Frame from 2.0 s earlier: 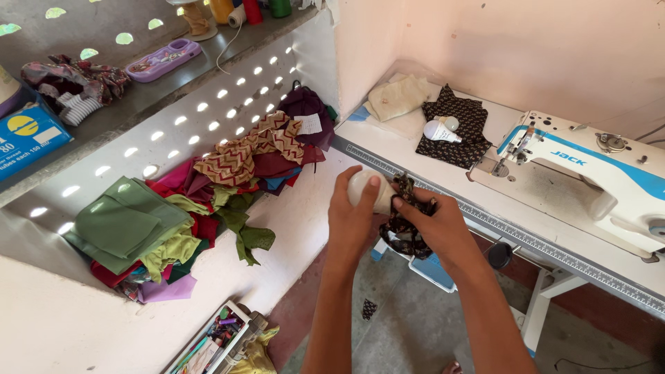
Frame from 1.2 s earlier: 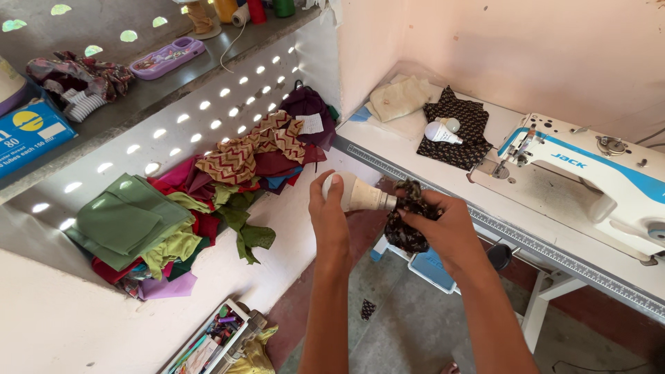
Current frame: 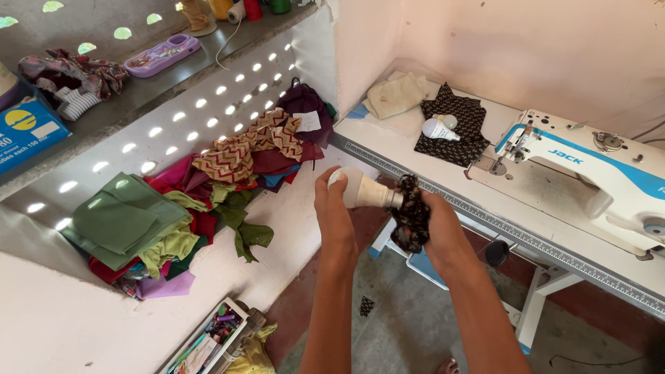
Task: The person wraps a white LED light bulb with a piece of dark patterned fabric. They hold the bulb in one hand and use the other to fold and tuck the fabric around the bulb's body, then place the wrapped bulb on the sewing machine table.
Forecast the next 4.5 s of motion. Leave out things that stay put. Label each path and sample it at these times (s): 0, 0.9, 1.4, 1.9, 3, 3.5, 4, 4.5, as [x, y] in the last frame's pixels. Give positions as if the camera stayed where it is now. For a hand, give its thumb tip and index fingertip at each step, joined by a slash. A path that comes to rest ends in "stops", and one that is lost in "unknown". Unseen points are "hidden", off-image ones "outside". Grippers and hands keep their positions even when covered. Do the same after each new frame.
white LED light bulb: [363, 189] [371, 184] [371, 183] [372, 183] [375, 194] [383, 189] stops
dark patterned fabric piece: [410, 215] [419, 199] [418, 201] [420, 201] [420, 211] [429, 212] [428, 213] [424, 212]
left hand: [338, 176]/[340, 167] [347, 174]/[350, 167] [348, 175]/[349, 165] [350, 174]/[350, 164] [362, 188]/[359, 175] [377, 174]/[376, 169] [374, 180]/[372, 166] [368, 182]/[363, 162]
right hand: [423, 194]/[401, 197] [423, 187]/[421, 180] [422, 190]/[419, 185] [422, 190]/[421, 184] [420, 202]/[422, 198] [434, 202]/[434, 194] [435, 203]/[433, 195] [431, 201]/[428, 193]

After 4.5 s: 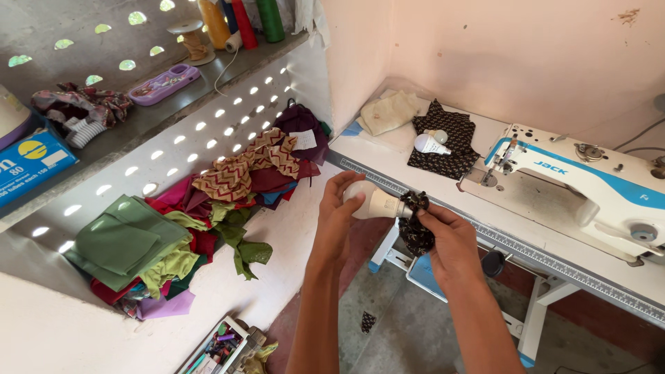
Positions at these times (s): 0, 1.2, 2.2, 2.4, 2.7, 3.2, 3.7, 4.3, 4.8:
white LED light bulb: [373, 202] [363, 211] [362, 208] [360, 203] [363, 197] [367, 200] stops
dark patterned fabric piece: [416, 223] [400, 230] [398, 224] [394, 231] [398, 218] [399, 230] stops
left hand: [359, 196]/[354, 177] [352, 193]/[346, 183] [346, 184]/[351, 186] [348, 186]/[355, 176] [359, 182]/[358, 181] [361, 184]/[359, 172] [364, 191]/[365, 177] stops
right hand: [422, 212]/[419, 205] [403, 213]/[398, 210] [391, 218]/[390, 206] [387, 216]/[382, 208] [385, 222]/[387, 199] [392, 216]/[391, 206] [392, 218]/[388, 214] [388, 223]/[388, 207] [388, 221]/[386, 210]

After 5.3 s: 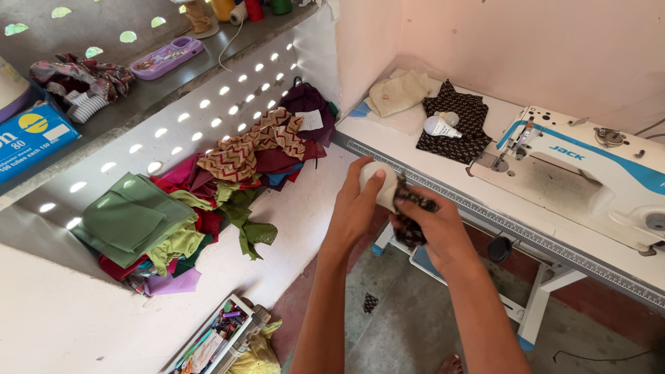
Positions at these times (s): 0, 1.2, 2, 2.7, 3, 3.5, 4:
white LED light bulb: [381, 186] [374, 178] [401, 186] [405, 191] [419, 168] [511, 62] [571, 8]
dark patterned fabric piece: [410, 214] [406, 195] [434, 215] [441, 209] [459, 190] [585, 76] [656, 13]
left hand: [379, 172]/[372, 158] [374, 165]/[367, 159] [398, 175]/[394, 158] [415, 181]/[398, 169] [426, 155]/[414, 136] [531, 43]/[493, 21] outside
right hand: [399, 201]/[396, 192] [393, 198]/[393, 177] [422, 193]/[417, 196] [427, 203]/[421, 192] [443, 173]/[433, 166] [566, 65]/[545, 41] [626, 26]/outside

